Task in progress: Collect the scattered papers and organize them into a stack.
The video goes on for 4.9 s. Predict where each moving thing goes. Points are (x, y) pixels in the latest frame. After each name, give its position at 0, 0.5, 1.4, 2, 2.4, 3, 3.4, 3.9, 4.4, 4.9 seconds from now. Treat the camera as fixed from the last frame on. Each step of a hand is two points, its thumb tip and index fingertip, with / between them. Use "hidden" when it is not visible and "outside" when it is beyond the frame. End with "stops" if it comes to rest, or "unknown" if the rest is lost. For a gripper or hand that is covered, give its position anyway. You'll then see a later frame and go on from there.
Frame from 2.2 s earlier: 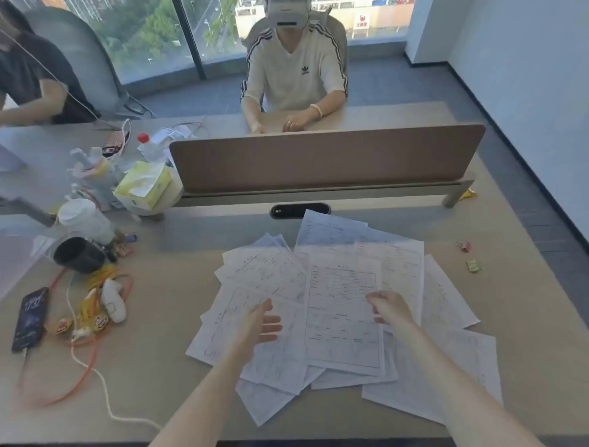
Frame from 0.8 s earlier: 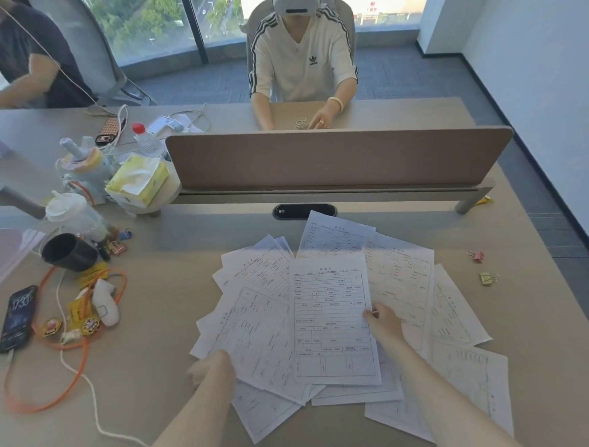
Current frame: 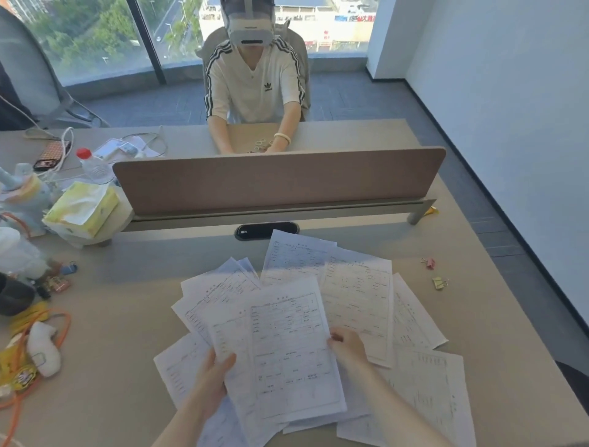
printed paper form: (293, 350) (276, 351) (265, 352) hidden hidden hidden hidden hidden hidden hidden
printed paper form: (235, 359) (229, 333) hidden hidden hidden hidden hidden hidden hidden hidden
printed paper form: (359, 304) (356, 301) (327, 299) (278, 332) (281, 307) (276, 311) (276, 311) (280, 300) (278, 315) (277, 373)
left hand: (235, 353)/(231, 340) (244, 357)/(245, 347) (242, 331)/(245, 334) (259, 338)/(257, 332) (262, 322)/(260, 306) (260, 326)/(254, 311) (261, 320)/(256, 309) (261, 304)/(259, 299) (255, 315)/(259, 319) (253, 369)/(258, 372)
right hand: (331, 343)/(320, 337) (364, 330)/(378, 322) (362, 329)/(358, 330) (318, 337)/(314, 339) (319, 314)/(313, 300) (301, 320)/(301, 305) (293, 313)/(298, 304) (296, 298)/(301, 283) (303, 309)/(306, 294) (299, 365)/(295, 364)

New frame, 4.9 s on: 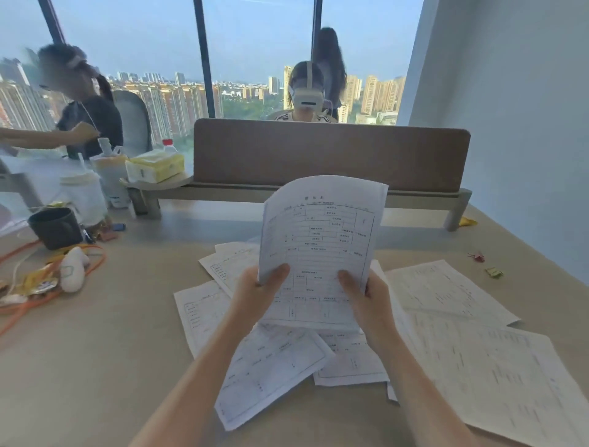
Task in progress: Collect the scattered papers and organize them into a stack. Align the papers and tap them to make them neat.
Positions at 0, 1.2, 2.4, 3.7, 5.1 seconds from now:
printed paper form: (318, 253) (243, 288) (279, 309) (340, 265) (274, 320)
printed paper form: (352, 359) (352, 359) (364, 315) (406, 222) hidden
printed paper form: (230, 269) (288, 265) hidden hidden hidden
left hand: (289, 264)/(295, 264) (213, 282)/(219, 281) (253, 297)/(257, 288) (315, 271)/(312, 259) (234, 313)/(247, 313)
right hand: (339, 271)/(336, 261) (304, 272)/(309, 266) (380, 308)/(388, 310) (391, 268)/(391, 259) (305, 294)/(306, 304)

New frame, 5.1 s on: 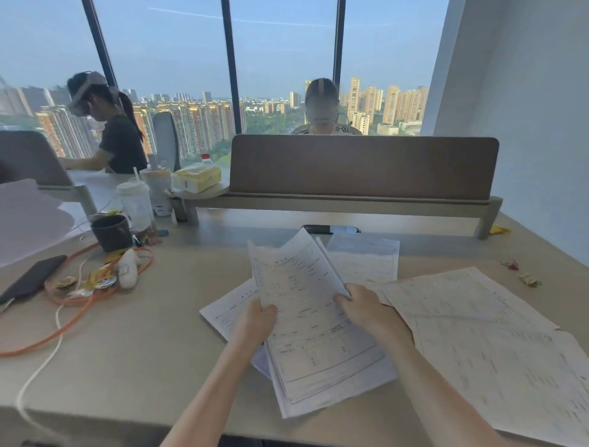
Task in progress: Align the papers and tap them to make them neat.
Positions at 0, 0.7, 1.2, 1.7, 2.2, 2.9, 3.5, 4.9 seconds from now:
printed paper form: (308, 318) (292, 313) (310, 291) (341, 288) (335, 272) (342, 282) (345, 313) (345, 315)
printed paper form: (502, 373) (502, 373) (502, 373) (502, 373) (502, 373) (502, 373) (511, 357) (461, 292)
printed paper form: (232, 313) (228, 299) hidden hidden hidden hidden hidden hidden
left hand: (271, 310)/(284, 310) (253, 310)/(257, 309) (277, 289)/(267, 273) (310, 289)/(312, 278) (311, 286)/(309, 271) (318, 279)/(320, 267) (322, 294)/(321, 304) (321, 295)/(322, 303)
right hand: (337, 295)/(338, 304) (319, 293)/(316, 281) (344, 285)/(352, 279) (369, 280)/(370, 264) (365, 280)/(365, 265) (372, 285)/(368, 278) (420, 347)/(420, 339) (464, 307)/(463, 307)

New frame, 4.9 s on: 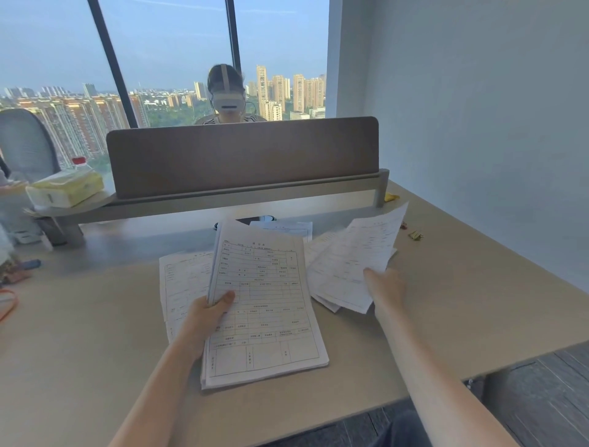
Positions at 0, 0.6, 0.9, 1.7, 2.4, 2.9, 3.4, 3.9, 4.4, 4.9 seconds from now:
printed paper form: (263, 306) (264, 306) (252, 302) (220, 303) (222, 307) (218, 305) (207, 308) (212, 307) (213, 308) (224, 303)
printed paper form: (361, 258) (346, 265) (337, 258) (289, 270) (282, 262) (284, 260) (284, 263) (271, 278) (269, 281) (274, 273)
left hand: (236, 293)/(239, 301) (236, 292)/(238, 301) (223, 291)/(226, 297) (188, 297)/(192, 304) (191, 299)/(194, 307) (186, 297)/(190, 305) (174, 300)/(180, 309) (179, 302)/(184, 309) (180, 300)/(186, 306) (191, 293)/(197, 299)
right hand: (366, 271)/(367, 271) (346, 279)/(357, 273) (351, 269)/(357, 261) (308, 265)/(306, 265) (294, 267)/(299, 261) (304, 262)/(306, 253) (301, 259)/(307, 256) (270, 273)/(273, 273) (262, 279)/(265, 277) (270, 279)/(275, 275)

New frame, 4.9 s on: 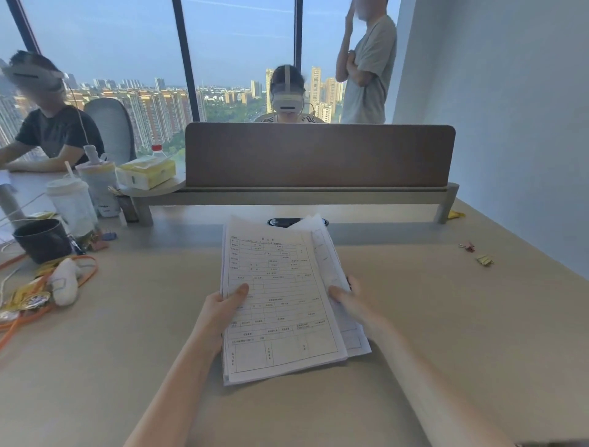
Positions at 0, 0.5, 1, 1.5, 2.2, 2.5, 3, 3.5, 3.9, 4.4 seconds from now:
printed paper form: (279, 302) (297, 298) (305, 295) (308, 308) (308, 274) (316, 253) (312, 259) (309, 257) (308, 259) (318, 265)
left hand: (250, 288)/(254, 294) (265, 286)/(270, 291) (273, 285)/(277, 284) (277, 292)/(281, 292) (279, 274)/(280, 269) (284, 261)/(284, 251) (279, 253)/(284, 246) (286, 269)/(286, 260) (284, 271)/(287, 261) (259, 255)/(288, 261)
right hand: (326, 286)/(331, 282) (345, 279)/(332, 272) (352, 279)/(334, 284) (332, 305)/(338, 290) (345, 281)/(343, 262) (352, 255)/(350, 238) (339, 234)/(342, 221) (327, 266)/(329, 248) (331, 262)/(326, 254) (355, 251)/(347, 247)

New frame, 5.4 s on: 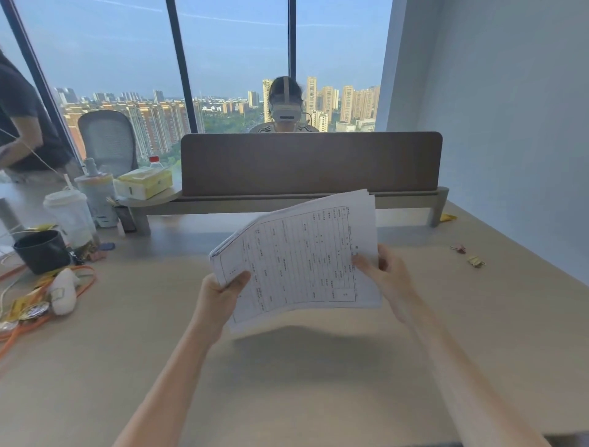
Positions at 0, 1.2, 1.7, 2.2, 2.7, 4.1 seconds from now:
printed paper form: (302, 258) (308, 280) (298, 264) (327, 268) (310, 262) (326, 267)
left hand: (248, 275)/(254, 266) (260, 293)/(262, 282) (262, 286)/(264, 284) (272, 284)/(277, 276) (281, 258)/(283, 248) (299, 248)/(304, 241)
right hand: (354, 256)/(354, 247) (355, 292)/(354, 278) (351, 276)/(355, 270) (348, 265)/(349, 259) (330, 260)/(333, 245) (354, 245)/(345, 243)

